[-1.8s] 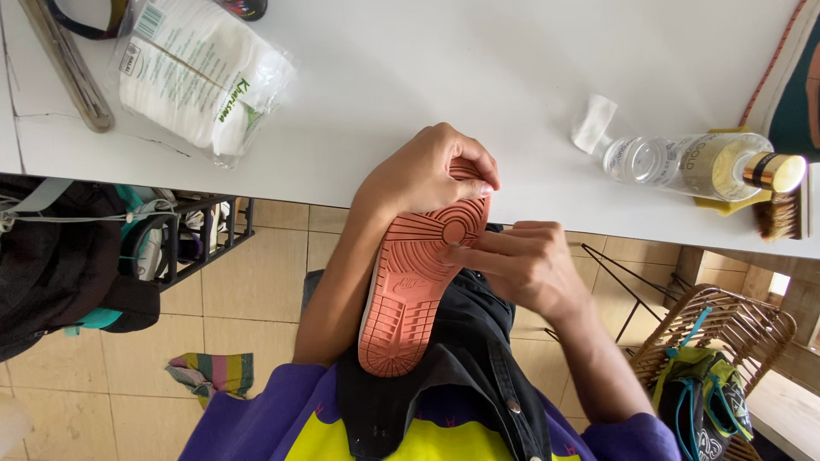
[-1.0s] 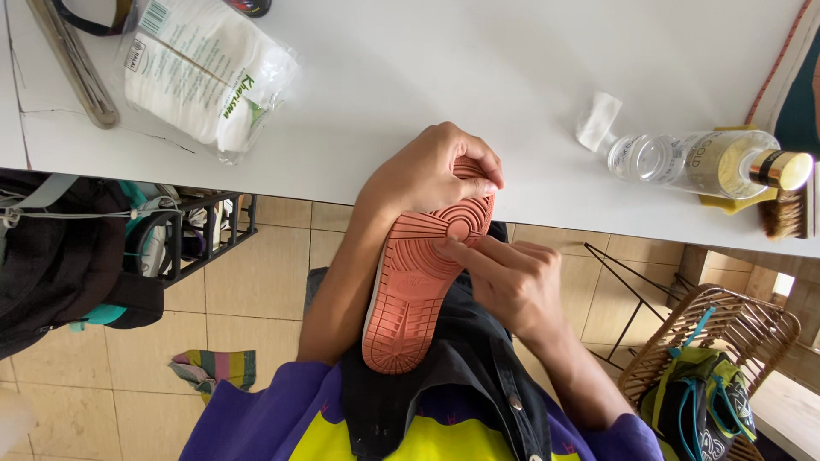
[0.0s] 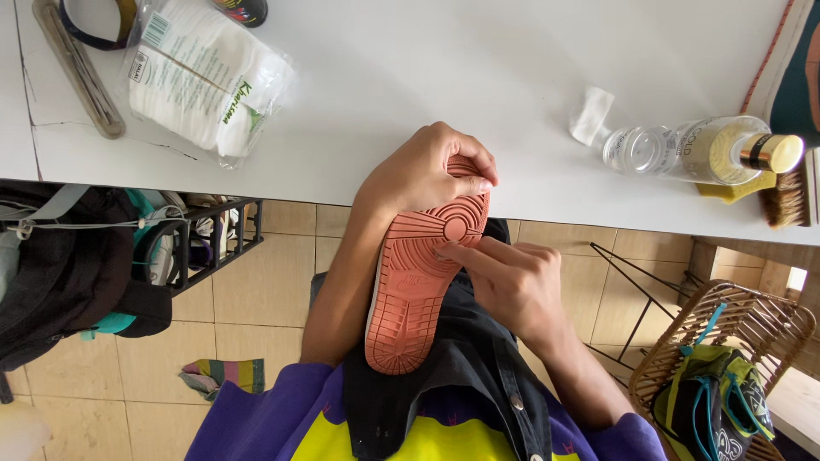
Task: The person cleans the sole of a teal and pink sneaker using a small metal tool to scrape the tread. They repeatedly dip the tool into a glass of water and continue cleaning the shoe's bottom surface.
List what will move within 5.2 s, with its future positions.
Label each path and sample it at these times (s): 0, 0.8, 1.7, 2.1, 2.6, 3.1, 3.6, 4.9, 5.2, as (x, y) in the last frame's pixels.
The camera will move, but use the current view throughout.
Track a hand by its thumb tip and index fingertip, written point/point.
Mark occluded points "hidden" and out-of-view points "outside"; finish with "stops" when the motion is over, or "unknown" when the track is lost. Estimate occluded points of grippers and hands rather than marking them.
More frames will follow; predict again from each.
teal sneaker with pink sole: (419, 264) (419, 263) (423, 264) (421, 266) (419, 264) (418, 263) (417, 264) (435, 267) (436, 267)
small dirty cotton wad: (439, 254) (434, 245) (484, 223) (476, 218) (471, 209) (459, 220) (464, 235) (457, 275) (458, 274)
left hand: (491, 190)/(497, 183) (488, 183)/(498, 175) (482, 232)/(479, 216) (476, 231)/(470, 212) (463, 223)/(464, 205) (464, 229)/(452, 211) (467, 249)/(454, 239) (513, 204)/(510, 206) (513, 204)/(512, 205)
right hand: (469, 247)/(445, 252) (462, 240)/(440, 236) (480, 223)/(479, 219) (481, 223)/(486, 215) (483, 214)/(477, 213) (464, 227)/(468, 215) (464, 229)/(462, 240) (499, 269)/(468, 277) (495, 266)/(466, 280)

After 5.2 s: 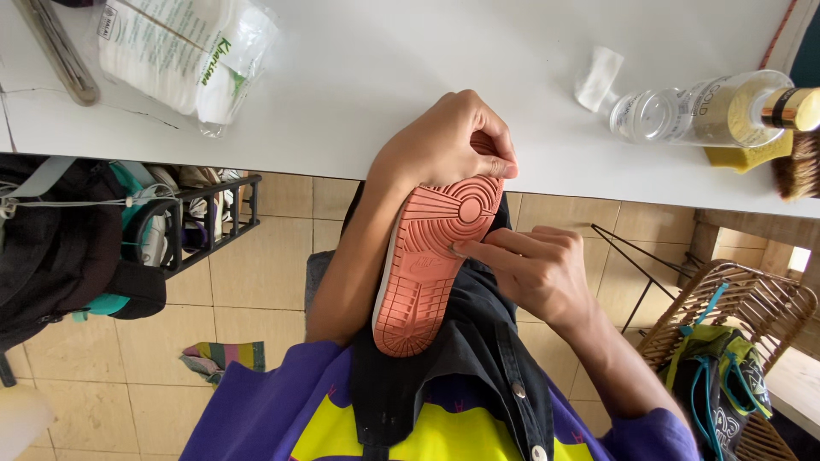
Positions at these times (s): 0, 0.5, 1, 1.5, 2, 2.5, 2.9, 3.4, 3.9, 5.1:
teal sneaker with pink sole: (433, 243) (436, 248) (435, 244) (435, 243) (431, 243) (433, 243) (434, 240) (432, 244) (418, 254) (394, 263)
small dirty cotton wad: (455, 248) (452, 245) hidden hidden hidden (458, 246) (451, 242) (439, 228) (423, 242) (394, 251)
left hand: (513, 176)/(512, 176) (513, 177)/(513, 175) (513, 175)/(514, 174) (513, 175)/(514, 173) (513, 175)/(510, 174) (514, 175)/(511, 174) (514, 176)/(511, 174) (515, 176)/(511, 171) (490, 173)/(488, 166) (443, 174)/(446, 166)
right hand: (494, 239)/(464, 255) (484, 234)/(459, 250) (485, 238)/(454, 246) (474, 234)/(446, 240) (470, 234)/(439, 235) (484, 244)/(460, 252) (473, 240)/(452, 248) (470, 226)/(443, 234) (447, 229)/(427, 239) (418, 248)/(400, 254)

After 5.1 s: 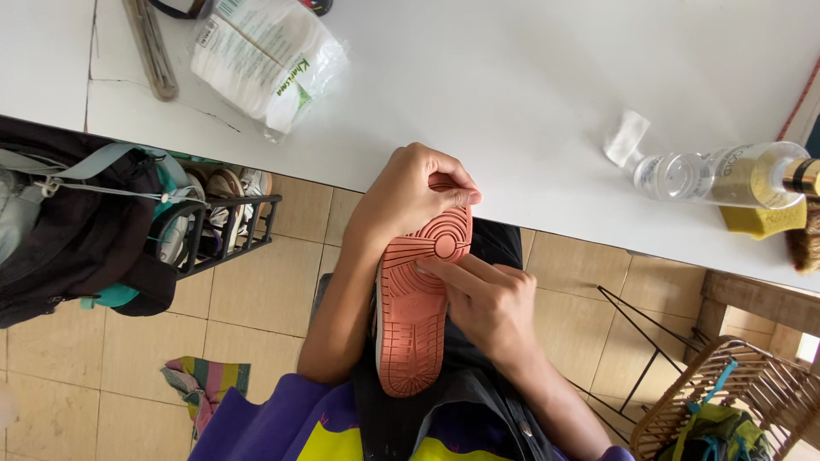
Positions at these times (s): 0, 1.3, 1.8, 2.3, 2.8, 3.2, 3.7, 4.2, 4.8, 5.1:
small dirty cotton wad: (422, 266) (414, 274) (433, 283) (437, 285) (419, 275) (425, 280) (436, 285) (439, 289) (436, 285) (463, 280)
right hand: (445, 267)/(426, 271) (445, 269)/(419, 275) (460, 277)/(436, 284) (468, 278)/(438, 285) (453, 279)/(422, 279) (454, 279)/(432, 284) (465, 290)/(443, 295) (459, 288)/(443, 286) (456, 278)/(441, 286) (488, 281)/(462, 284)

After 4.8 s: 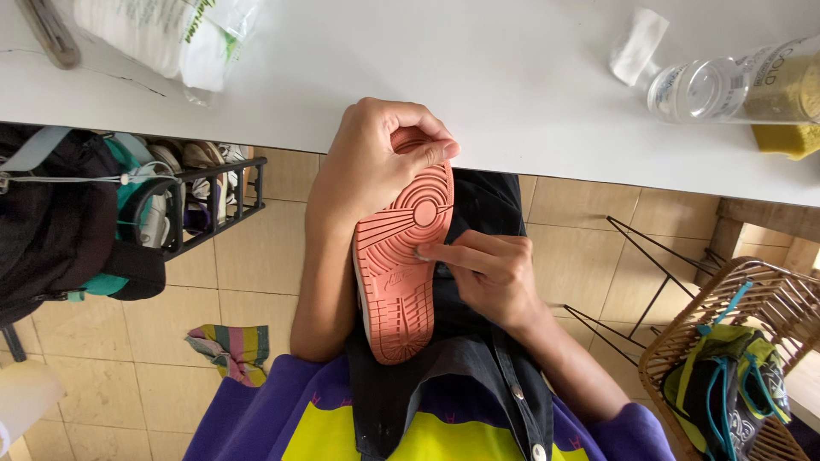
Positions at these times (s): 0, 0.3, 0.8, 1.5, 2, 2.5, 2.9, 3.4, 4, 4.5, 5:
small dirty cotton wad: (419, 252) (448, 245) (462, 231) (429, 254) (420, 251) (414, 254) (452, 238) (446, 244) (432, 249) (458, 212) (457, 187)
left hand: (456, 154)/(460, 151) (458, 155)/(459, 151) (458, 153)/(461, 149) (459, 151)/(461, 149) (456, 156)/(459, 151) (458, 155)/(460, 153) (461, 152)/(461, 150) (458, 150)/(457, 147) (455, 152)/(456, 148) (462, 176)/(460, 139) (457, 206)/(449, 179)
right hand: (441, 242)/(425, 253) (477, 243)/(447, 249) (489, 235)/(457, 238) (454, 240)/(430, 253) (446, 234)/(423, 255) (439, 230)/(421, 256) (470, 219)/(449, 244) (465, 220)/(449, 240) (448, 234)/(436, 251) (469, 202)/(453, 203) (460, 185)/(460, 176)

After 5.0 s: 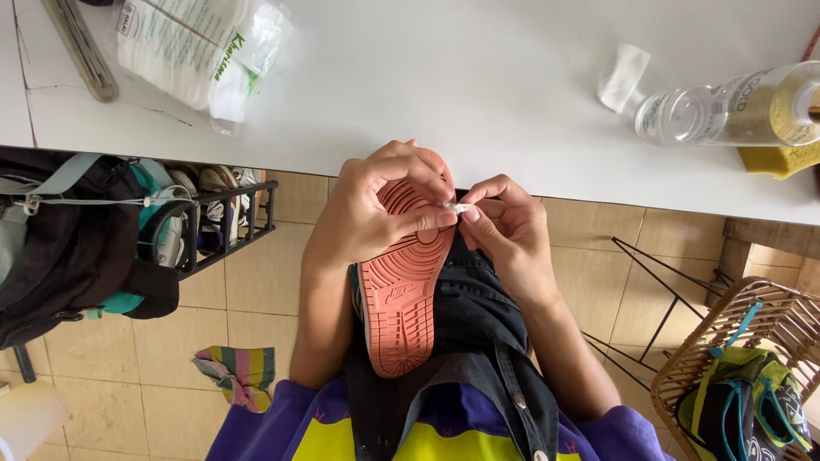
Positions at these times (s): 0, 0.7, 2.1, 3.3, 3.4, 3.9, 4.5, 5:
left hand: (459, 225)/(451, 200) (452, 209)/(445, 194) (449, 219)/(439, 203) (433, 174)/(453, 186) (410, 177)/(445, 195) (391, 169)/(442, 192) stops
right hand: (462, 205)/(462, 198) (460, 213)/(463, 199) (453, 204)/(446, 210) (449, 283)/(410, 283) (449, 286)/(412, 284) (446, 285)/(409, 276) (440, 276)/(403, 267) (426, 259)/(403, 258)

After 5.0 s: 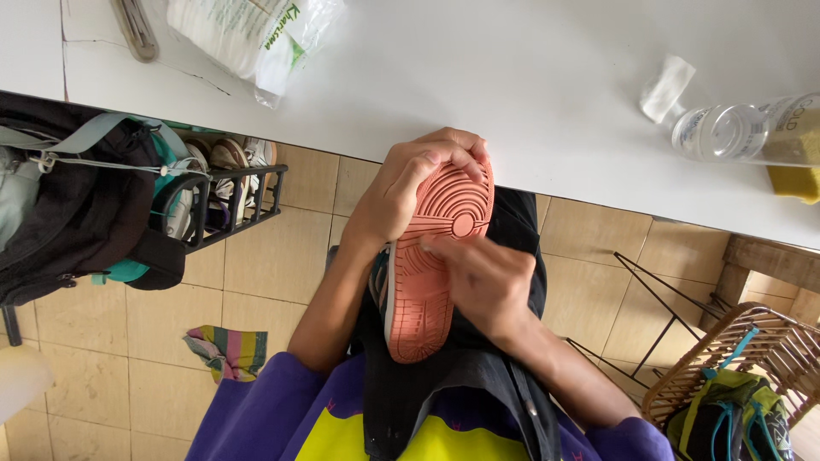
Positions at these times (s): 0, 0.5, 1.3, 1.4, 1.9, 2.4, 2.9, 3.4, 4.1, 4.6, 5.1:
teal sneaker with pink sole: (429, 252) (432, 252) (437, 253) (438, 250) (438, 250) (435, 240) (451, 222) (454, 214) stops
small dirty cotton wad: hidden hidden hidden hidden hidden (476, 247) (484, 228) (473, 222) (483, 227) (465, 223) (475, 220)
left hand: (438, 154)/(480, 183) (435, 157)/(477, 184) (441, 158)/(475, 188) (442, 158)/(478, 188) (448, 171)/(478, 189) (429, 176)/(446, 153) (440, 158)/(456, 134) (440, 158)/(447, 140) stops
right hand: (454, 248)/(431, 245) (458, 254)/(433, 258) (484, 269)/(449, 269) (491, 270)/(460, 272) (490, 253)/(480, 272) (473, 237)/(472, 235) (512, 207)/(485, 222) (504, 195)/(484, 222) (508, 202)/(486, 227) (501, 196)/(473, 224) (506, 204)/(476, 223)

